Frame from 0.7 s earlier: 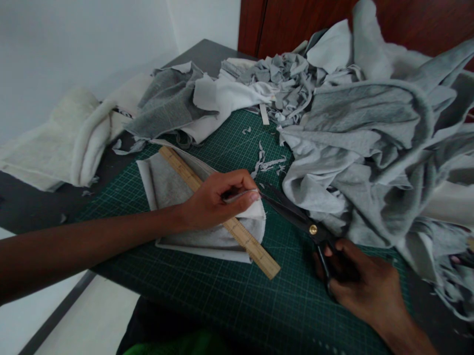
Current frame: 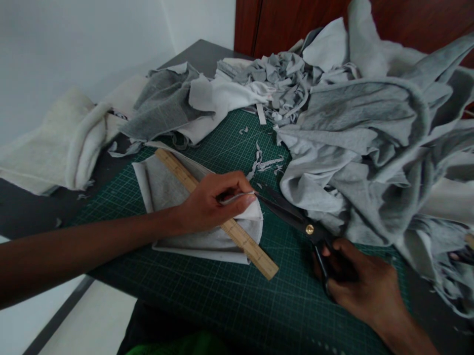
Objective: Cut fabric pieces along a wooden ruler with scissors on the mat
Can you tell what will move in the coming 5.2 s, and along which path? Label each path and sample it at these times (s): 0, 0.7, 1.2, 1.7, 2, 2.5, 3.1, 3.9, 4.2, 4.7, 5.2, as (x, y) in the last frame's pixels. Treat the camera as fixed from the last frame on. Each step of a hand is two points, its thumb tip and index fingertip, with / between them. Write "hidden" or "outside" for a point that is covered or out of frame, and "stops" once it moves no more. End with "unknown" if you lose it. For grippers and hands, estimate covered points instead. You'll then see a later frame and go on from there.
right hand: (334, 268)/(324, 260) (334, 269)/(324, 260) (328, 268)/(324, 264) (331, 266)/(326, 266) (330, 266)/(325, 266) (331, 265)/(325, 265) (331, 271)/(325, 272) stops

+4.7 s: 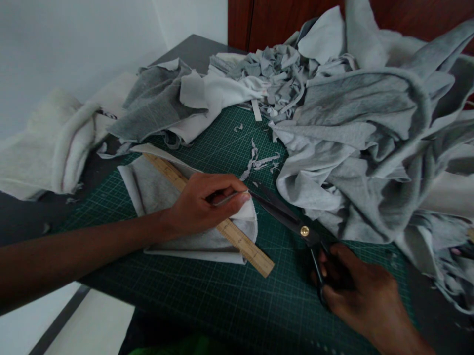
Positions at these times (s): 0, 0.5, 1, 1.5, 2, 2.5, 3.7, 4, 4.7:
black scissors with brass pivot: (304, 231) (305, 230) (307, 237) (300, 239) (299, 239) (309, 234) (290, 235) stops
folded light grey fabric panel: (185, 211) (185, 211) (185, 211) (188, 213) (186, 215) (187, 216) (186, 224) stops
left hand: (250, 195)/(242, 204) (249, 198)/(239, 209) (251, 195)/(247, 204) (259, 213)/(248, 219) (258, 216)/(250, 221) (255, 205)/(248, 214) (259, 213)/(242, 217) (259, 212)/(243, 218) (260, 218)/(240, 219)
right hand: (330, 272)/(323, 274) (325, 268)/(323, 272) (330, 272)/(324, 273) (320, 267)/(316, 266) (327, 269)/(317, 270) (318, 265)/(323, 271) (309, 267)/(308, 266) (313, 267)/(308, 264) (319, 270)/(309, 266)

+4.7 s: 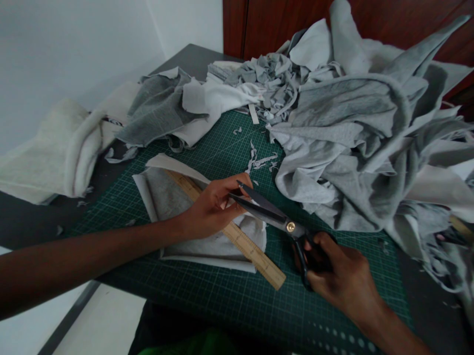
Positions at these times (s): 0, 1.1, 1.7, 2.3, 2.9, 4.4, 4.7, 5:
black scissors with brass pivot: (290, 227) (294, 229) (296, 231) (314, 211) (298, 200) (284, 217) stops
folded light grey fabric panel: (198, 217) (197, 216) (198, 210) (195, 210) (193, 206) (193, 203) (195, 205) (195, 206)
left hand: (263, 208)/(244, 212) (262, 199)/(248, 207) (248, 175)/(241, 183) (252, 231)/(265, 220) (254, 207)/(258, 211) (253, 198)/(249, 199) (245, 205)/(249, 205) (246, 208)/(246, 206)
right hand: (318, 258)/(309, 254) (306, 259)/(311, 257) (307, 264)/(311, 259) (302, 240)/(316, 241) (291, 229)/(306, 230) (302, 244)/(304, 239) (298, 240)/(303, 239) (296, 240)/(302, 239)

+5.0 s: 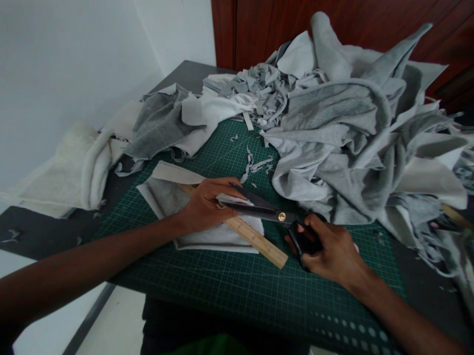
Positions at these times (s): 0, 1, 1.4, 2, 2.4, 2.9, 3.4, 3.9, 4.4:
black scissors with brass pivot: (281, 217) (281, 218) (282, 217) (283, 217) (290, 211) (283, 222) (281, 225) stops
left hand: (245, 209)/(246, 207) (248, 211)/(242, 215) (251, 213)/(241, 216) (253, 212)/(244, 211) (254, 209)/(252, 213) (250, 211)/(240, 217) (250, 219)/(244, 218) (247, 227)/(245, 222) (247, 227)/(246, 224)
right hand: (295, 236)/(301, 235) (300, 234)/(303, 238) (305, 236)/(303, 238) (313, 241)/(303, 239) (311, 234)/(308, 237) (308, 246)/(304, 241) (307, 242)/(303, 241) (305, 238)/(304, 243) (304, 238)/(305, 244)

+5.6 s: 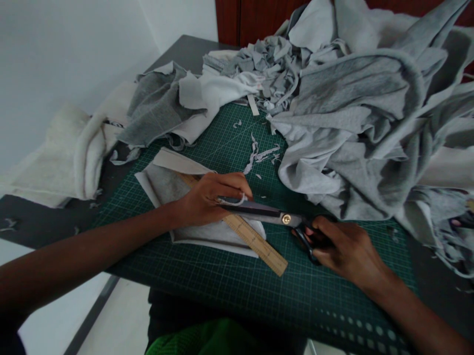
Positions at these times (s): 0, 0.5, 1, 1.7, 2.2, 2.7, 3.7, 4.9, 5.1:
black scissors with brass pivot: (286, 219) (287, 217) (309, 194) (295, 197) (297, 196) (297, 194) stops
left hand: (255, 220)/(245, 218) (257, 215)/(245, 218) (259, 212)/(262, 214) (258, 199)/(251, 208) (256, 197)/(254, 197) (236, 194)/(249, 190) (252, 220)/(253, 219) (254, 218)/(249, 222) (254, 215)/(258, 213)
right hand: (321, 238)/(310, 240) (322, 236)/(310, 240) (310, 220)/(323, 233) (318, 226)/(313, 227) (313, 223)/(312, 227) (308, 220)/(313, 228) (306, 219)/(311, 225) (311, 220)/(311, 222) (313, 221)/(311, 221)

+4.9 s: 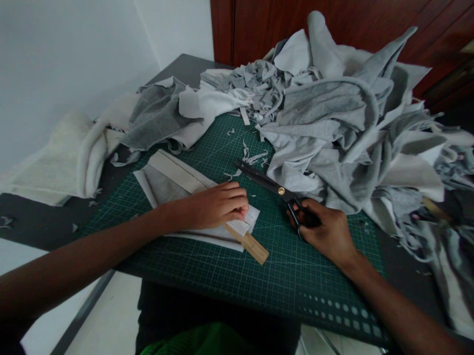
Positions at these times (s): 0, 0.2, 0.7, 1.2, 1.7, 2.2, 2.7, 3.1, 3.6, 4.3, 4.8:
black scissors with brass pivot: (281, 191) (281, 192) (281, 192) (281, 192) (281, 192) (280, 193) (279, 194) (276, 193) (280, 185) (272, 186) (271, 187)
wooden ruler: (214, 212) (214, 212) (214, 212) (214, 212) (214, 212) (216, 210) (216, 191) (220, 186) (229, 180) (232, 184) (232, 184)
folded light grey fabric panel: (196, 202) (196, 202) (198, 203) (197, 202) (197, 202) (198, 204) (193, 188) (194, 184) (206, 176) stops
cream fleece cloth: (82, 154) (82, 154) (82, 154) (82, 154) (82, 154) (82, 154) (82, 154) (82, 154) (82, 154) (75, 153) outside
left hand: (245, 215)/(241, 219) (245, 212)/(249, 211) (252, 210)/(248, 215) (250, 203)/(246, 211) (247, 207)/(246, 213) (236, 229)/(250, 210) (221, 186)/(234, 185) (225, 176)/(234, 168) (239, 170)/(246, 155) (94, 146)/(82, 141) unknown

